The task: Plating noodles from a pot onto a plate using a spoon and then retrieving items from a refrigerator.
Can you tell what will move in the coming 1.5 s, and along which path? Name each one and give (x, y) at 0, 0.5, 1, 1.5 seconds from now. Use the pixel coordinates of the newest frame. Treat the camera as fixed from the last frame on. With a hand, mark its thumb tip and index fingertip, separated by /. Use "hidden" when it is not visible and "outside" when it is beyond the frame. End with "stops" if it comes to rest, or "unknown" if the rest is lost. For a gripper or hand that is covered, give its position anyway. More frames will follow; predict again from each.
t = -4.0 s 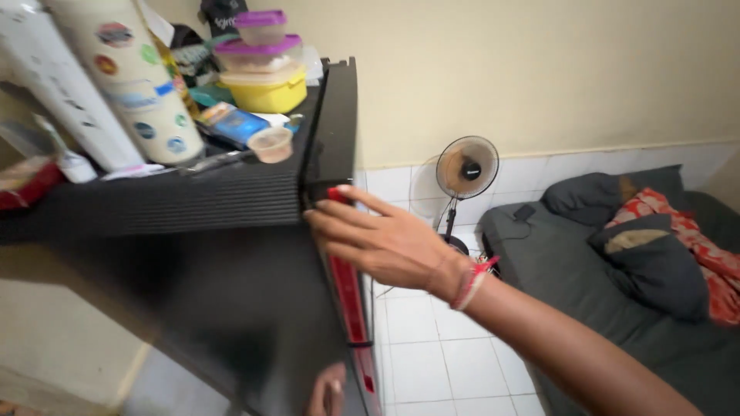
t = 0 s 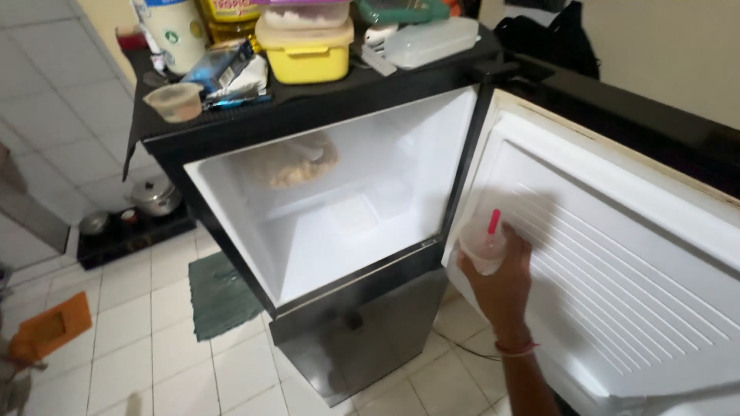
plastic drink cup with pink straw: (484, 245) (574, 257) (572, 290) (425, 301)
right hand: (461, 253)/(506, 222) (613, 274)/(595, 198) (602, 299)/(578, 209) (419, 312)/(450, 243)

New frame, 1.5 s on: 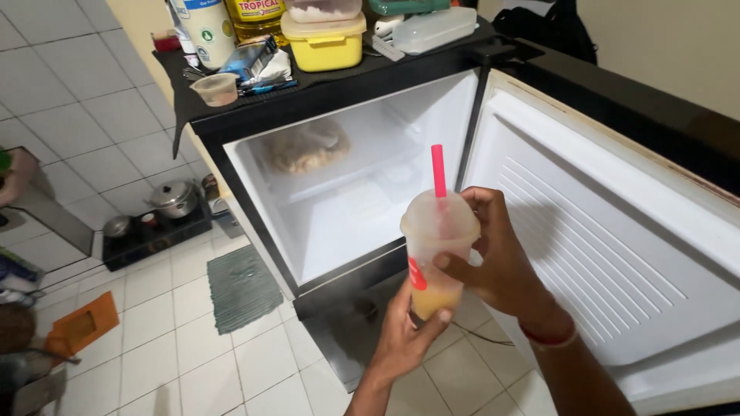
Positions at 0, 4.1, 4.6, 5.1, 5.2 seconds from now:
plastic drink cup with pink straw: (438, 254) (459, 237) stops
clear plastic ice bin: hidden (393, 183) (393, 185) (363, 278) (351, 312)
right hand: (433, 259)/(459, 202) (398, 173)/(408, 179) (401, 198)/(407, 202) (391, 296)/(398, 305) (385, 330)/(389, 336)

